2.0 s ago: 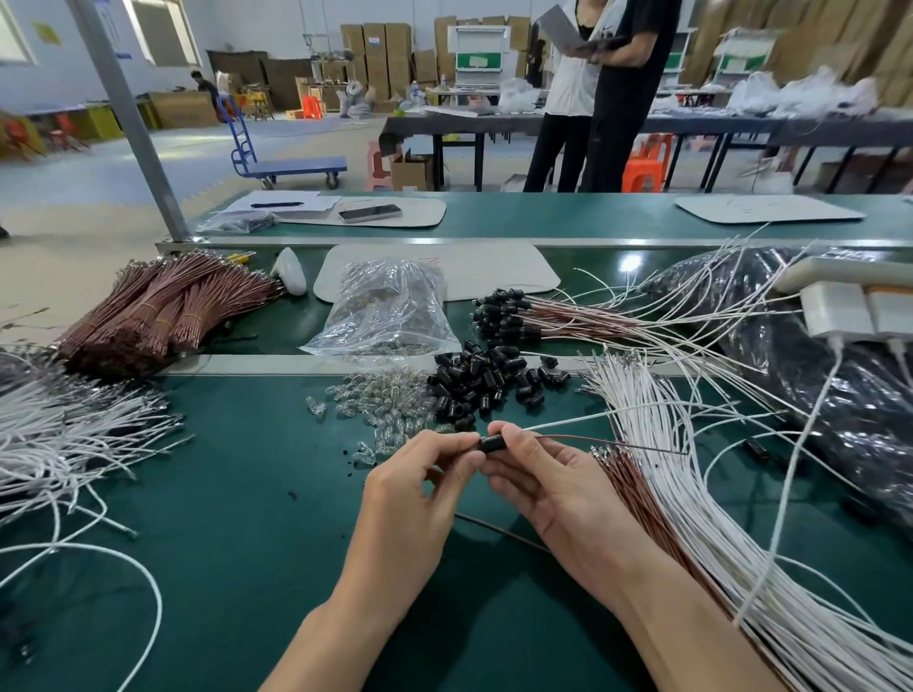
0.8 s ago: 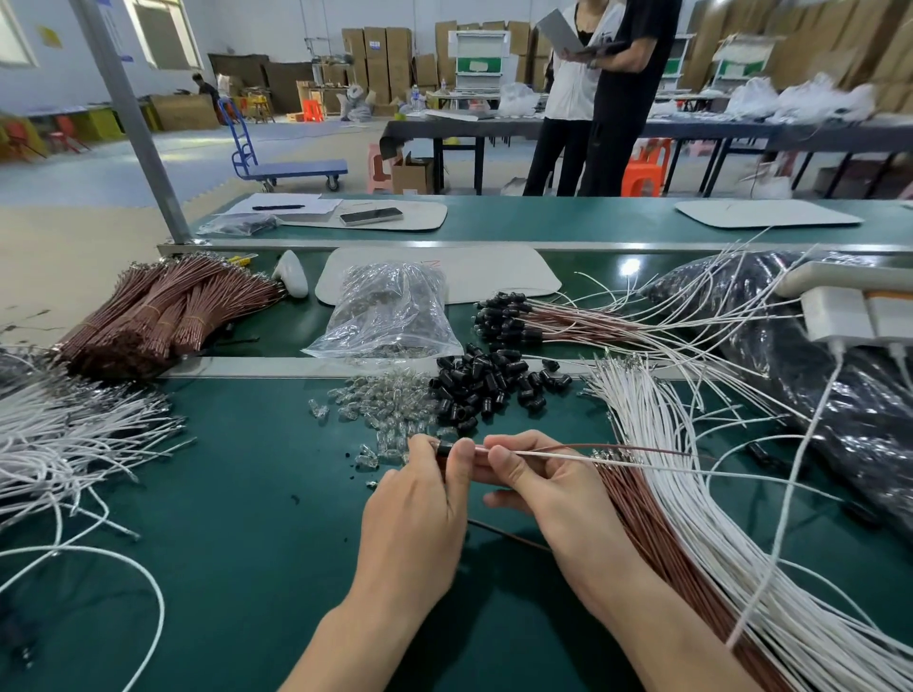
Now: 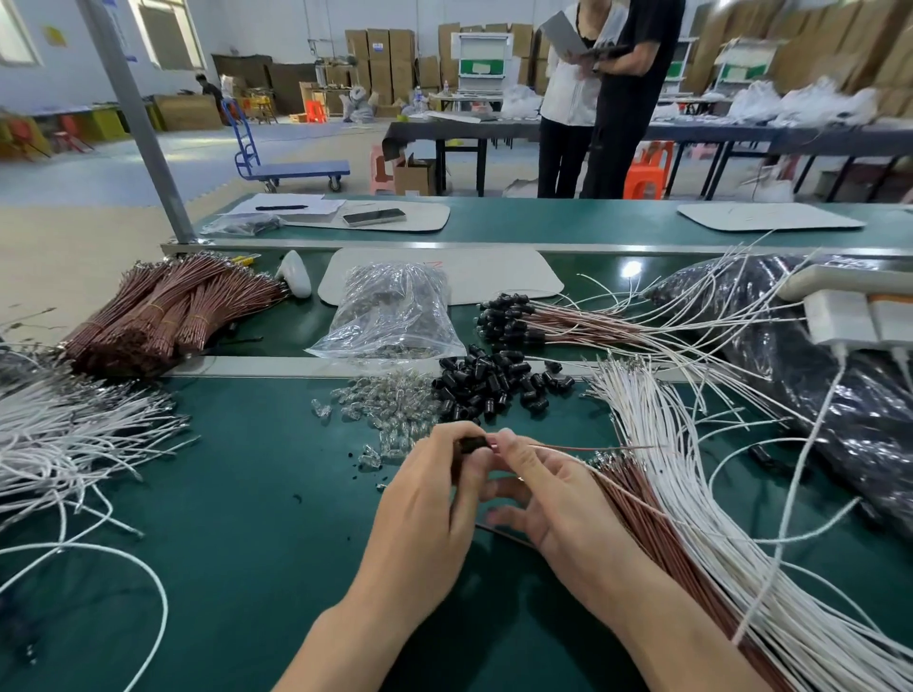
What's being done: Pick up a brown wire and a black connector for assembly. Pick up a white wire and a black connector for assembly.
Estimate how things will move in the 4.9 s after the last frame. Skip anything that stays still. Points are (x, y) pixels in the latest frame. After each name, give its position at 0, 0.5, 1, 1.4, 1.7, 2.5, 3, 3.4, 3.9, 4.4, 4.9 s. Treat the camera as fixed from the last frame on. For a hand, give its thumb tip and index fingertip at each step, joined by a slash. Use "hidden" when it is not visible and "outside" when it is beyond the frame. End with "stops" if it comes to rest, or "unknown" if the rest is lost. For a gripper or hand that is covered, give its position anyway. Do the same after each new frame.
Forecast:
black connector with brown and white wires: (472, 445) (458, 453) (449, 458) (434, 445) (362, 383) (529, 291) hidden hidden hidden hidden hidden
brown wire: (506, 535) (506, 535) (506, 535) (506, 535) (506, 535) (506, 535) (506, 535) (510, 542) (504, 407) (526, 405) (519, 413)
black connector: hidden hidden hidden hidden hidden hidden hidden hidden (588, 385) (600, 409) (570, 415)
left hand: (484, 450)/(493, 447) (486, 456)/(464, 466) (465, 450)/(459, 475) (451, 433)/(459, 465) (355, 389)/(374, 404) (523, 296)/(518, 283) (503, 545)/(511, 512) (482, 560)/(484, 536) (448, 433)/(461, 428) (478, 438)/(482, 429) (476, 440)/(480, 435)
right hand: (500, 433)/(470, 441) (489, 450)/(465, 449) (478, 453)/(457, 446) (478, 448)/(459, 439) (543, 376)/(521, 360) (662, 301)/(655, 285) (605, 375)/(587, 358) (540, 401)/(550, 375) (575, 398)/(587, 373) (604, 408)/(579, 394) (577, 420)/(576, 377)

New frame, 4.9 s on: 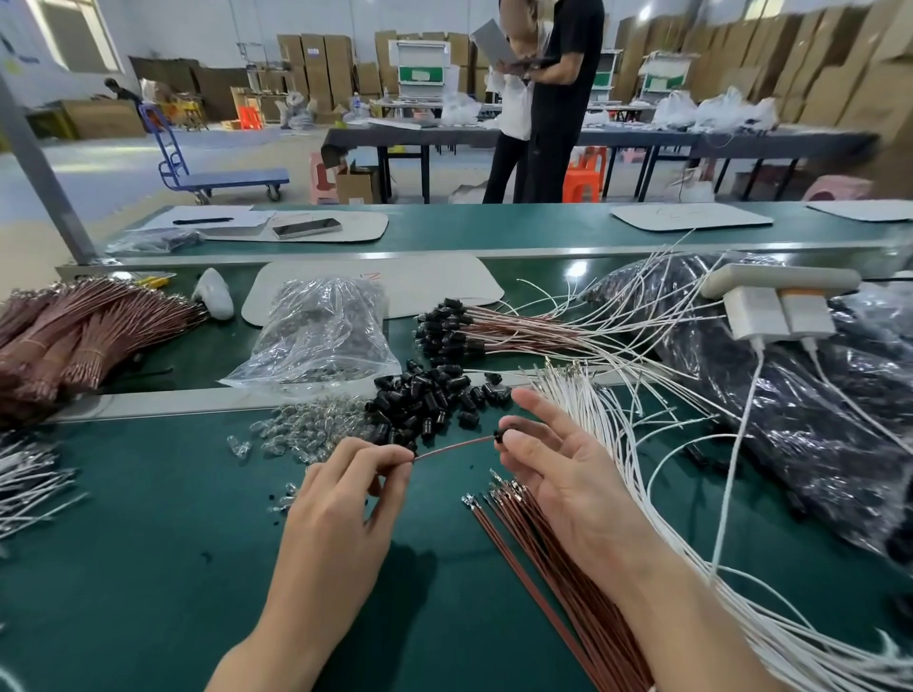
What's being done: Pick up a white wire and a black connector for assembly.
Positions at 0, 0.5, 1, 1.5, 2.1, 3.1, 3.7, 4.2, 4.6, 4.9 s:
brown wire: (428, 454) (414, 451) (431, 464) (477, 437) (619, 369) (835, 365) (591, 402) (598, 400) (580, 408) (588, 408)
black connector: (504, 435) (502, 428) (451, 460) (438, 467) (576, 385) (733, 373) (547, 426) (555, 417) (550, 423) (562, 420)
white wire: hidden hidden hidden hidden hidden (580, 376) (406, 402) (364, 390) (363, 462) (352, 461)
left hand: (404, 473)/(409, 466) (390, 463)/(399, 472) (418, 474)/(423, 470) (420, 488)/(420, 479) (445, 446)/(450, 445) (584, 282)/(592, 306) (440, 371)/(434, 397) (254, 385)/(278, 382) (287, 436)/(259, 420) (458, 492)/(455, 462)
right hand: (510, 441)/(509, 393) (500, 444)/(507, 384) (452, 477)/(452, 420) (442, 479)/(423, 443) (565, 396)/(554, 366) (729, 372)/(733, 344) (547, 423)/(535, 400) (557, 419)/(542, 390) (550, 426)/(538, 399) (563, 424)/(550, 394)

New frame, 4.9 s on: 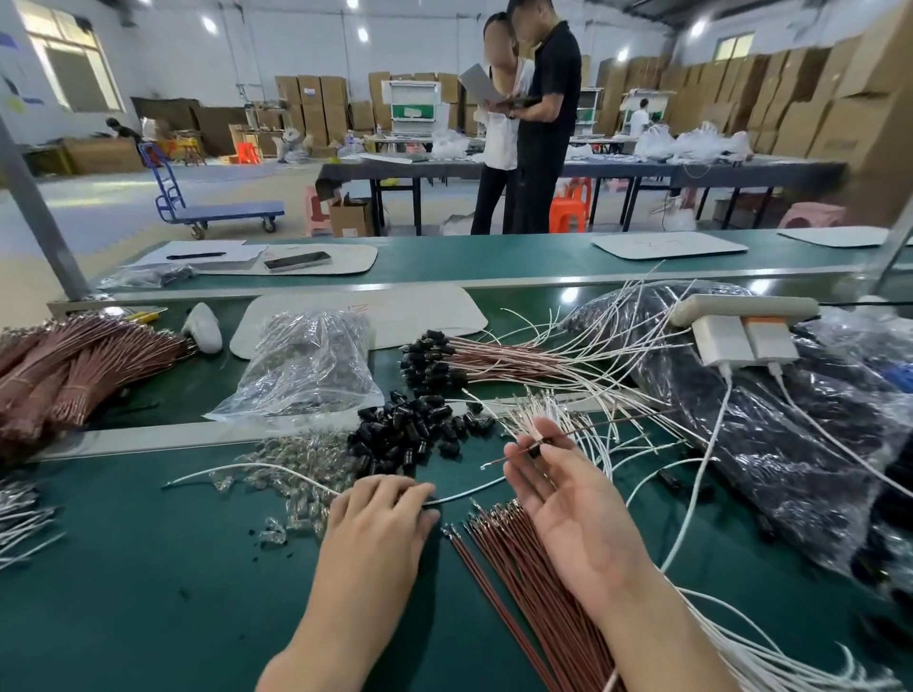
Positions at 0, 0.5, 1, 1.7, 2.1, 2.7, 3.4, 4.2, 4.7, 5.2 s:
brown wire: (551, 438) (556, 437) (552, 437) (538, 437) (518, 445) (504, 461) (498, 469) (448, 422) (468, 417) (528, 453)
black connector: (535, 448) (538, 447) (535, 441) (512, 447) (488, 461) (463, 486) (436, 492) (327, 458) (380, 467) (456, 475)
white wire: (334, 492) (303, 517) (312, 517) (308, 520) (318, 528) (315, 543) (330, 525) (492, 430) (491, 417) (546, 453)
left hand: (437, 521)/(435, 492) (399, 487)/(407, 497) (418, 502)/(426, 491) (413, 497)/(419, 491) (425, 501)/(431, 498) (434, 501)/(440, 478) (428, 505)/(437, 484) (312, 475)/(318, 452) (367, 477)/(376, 468) (418, 504)/(423, 482)
right hand: (536, 452)/(524, 423) (543, 447)/(531, 418) (540, 443)/(526, 418) (518, 451)/(504, 422) (495, 466)/(478, 438) (477, 470)/(466, 449) (532, 439)/(519, 431) (686, 406)/(675, 404) (470, 468)/(442, 463) (484, 462)/(463, 455)

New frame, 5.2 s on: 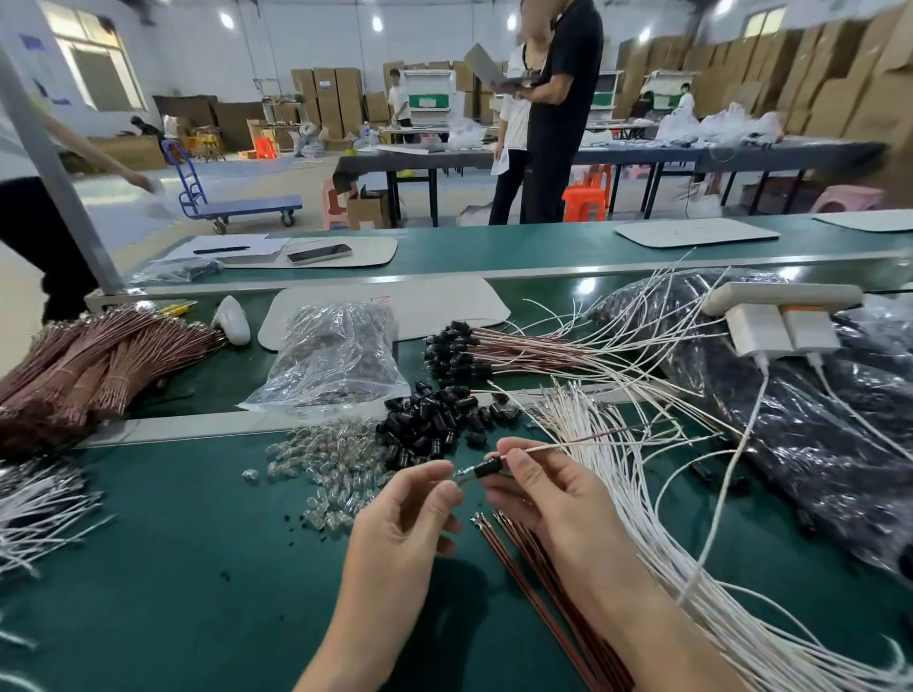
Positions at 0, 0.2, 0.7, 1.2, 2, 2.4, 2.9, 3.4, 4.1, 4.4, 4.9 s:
black connector: (488, 467) (492, 464) (487, 472) (488, 474) (499, 477) (498, 480) (503, 478) (500, 471) stops
left hand: (451, 494)/(455, 472) (446, 494)/(460, 477) (453, 490)/(462, 482) (453, 487)/(468, 485) (458, 496)/(470, 498) (460, 493)/(469, 503) (463, 497)/(471, 499) (463, 497)/(472, 498) (464, 498)/(474, 510) (462, 497)/(473, 506) (458, 494)/(471, 501)
right hand: (516, 454)/(495, 446) (515, 452)/(499, 443) (512, 455)/(491, 439) (483, 480)/(471, 452) (476, 495)/(483, 466) (473, 499)/(478, 453) (473, 495)/(482, 439) (474, 488)/(483, 441) (475, 486)/(485, 437) (477, 487)/(485, 437) (479, 492)/(485, 438)

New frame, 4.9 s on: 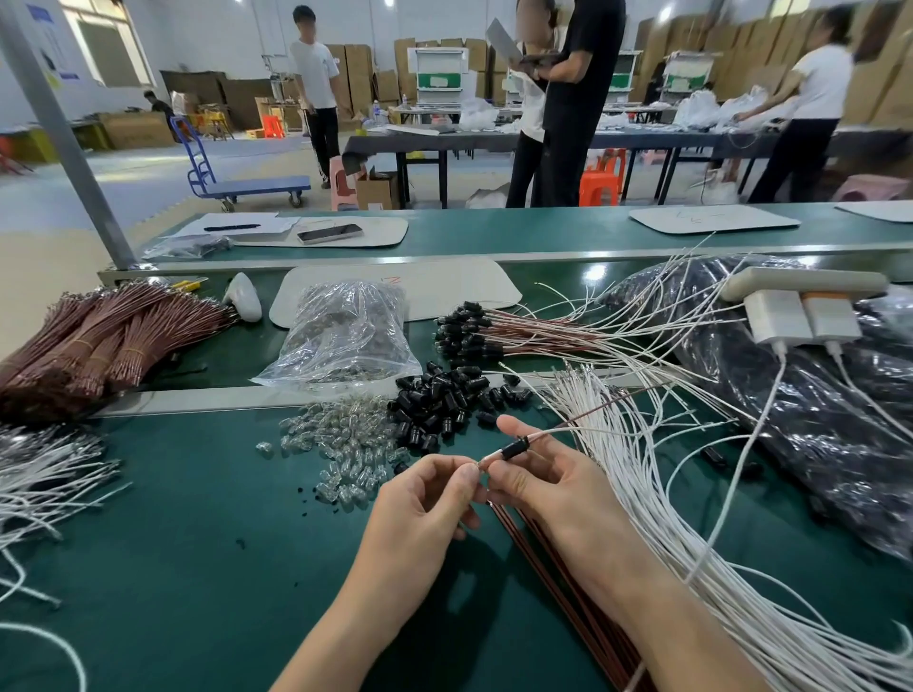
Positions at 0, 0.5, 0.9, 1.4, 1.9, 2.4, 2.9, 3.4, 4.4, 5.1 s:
brown wire: (573, 419) (569, 416) (578, 431) (601, 422) (602, 428) (591, 436) (590, 439) (587, 437) (587, 434) (585, 442)
black connector: (515, 448) (513, 452) (518, 455) (546, 435) (545, 435) (537, 442) (536, 444) stops
white wire: (585, 429) (586, 426) (590, 440) (615, 432) (617, 436) (607, 442) stops
small clear plastic insert: hidden hidden hidden hidden (421, 442) (483, 459) (485, 461) stops
left hand: (471, 470)/(483, 477) (475, 477)/(483, 484) (481, 475)/(490, 476) (384, 464)/(379, 458) (420, 455)/(428, 445) (483, 470)/(488, 452) (482, 472)/(488, 456) (485, 473)/(492, 455) (478, 475)/(485, 459) (493, 482)/(493, 459)
right hand: (492, 468)/(497, 417) (487, 472)/(499, 413) (483, 464)/(472, 461) (511, 440)/(497, 443) (516, 442)/(498, 445) (507, 446)/(490, 455) (505, 448)/(489, 458) (505, 448)/(488, 457) (500, 451)/(485, 457) (495, 453)/(477, 460)

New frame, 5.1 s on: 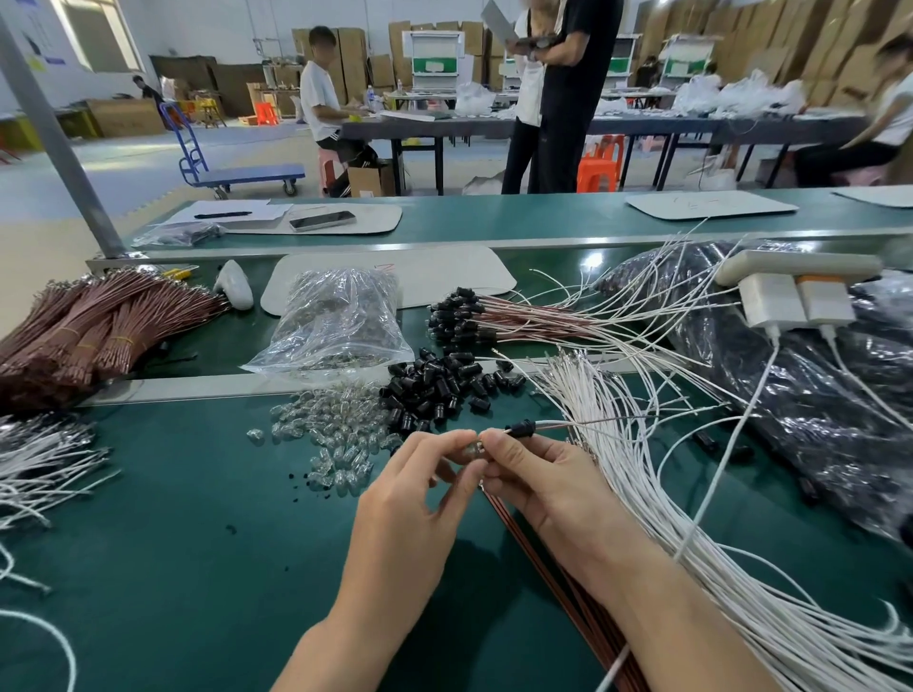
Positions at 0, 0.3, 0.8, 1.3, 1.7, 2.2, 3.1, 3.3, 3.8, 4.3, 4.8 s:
brown wire: (575, 424) (571, 435) (575, 435) (574, 438) (573, 434) (547, 415) (556, 423) (553, 425) (549, 415) stops
black connector: (521, 429) (511, 436) (517, 440) (513, 439) (514, 437) (493, 423) (477, 444) (477, 444) (476, 437) stops
white wire: (596, 427) (591, 433) (593, 434) (594, 436) (591, 433) (571, 421) (570, 426) (569, 426) (566, 416) stops
small clear plastic insert: (472, 449) (463, 453) (470, 454) (466, 453) (465, 457) (444, 443) (457, 452) stops
left hand: (483, 465)/(483, 442) (467, 459)/(465, 450) (471, 465)/(467, 453) (472, 459)/(468, 449) (473, 466)/(467, 455) (453, 449)/(451, 446) (466, 462)/(463, 448) (464, 462)/(465, 450) (460, 456)/(464, 452) (461, 455)/(461, 447) (462, 456)/(459, 445)
right hand: (485, 436)/(467, 443) (478, 440)/(461, 454) (479, 447)/(468, 462) (476, 439)/(462, 463) (477, 442)/(463, 455) (512, 413)/(475, 419) (488, 418)/(467, 438) (489, 420)/(469, 441) (473, 440)/(459, 419) (480, 447)/(461, 417) (474, 447)/(454, 424)

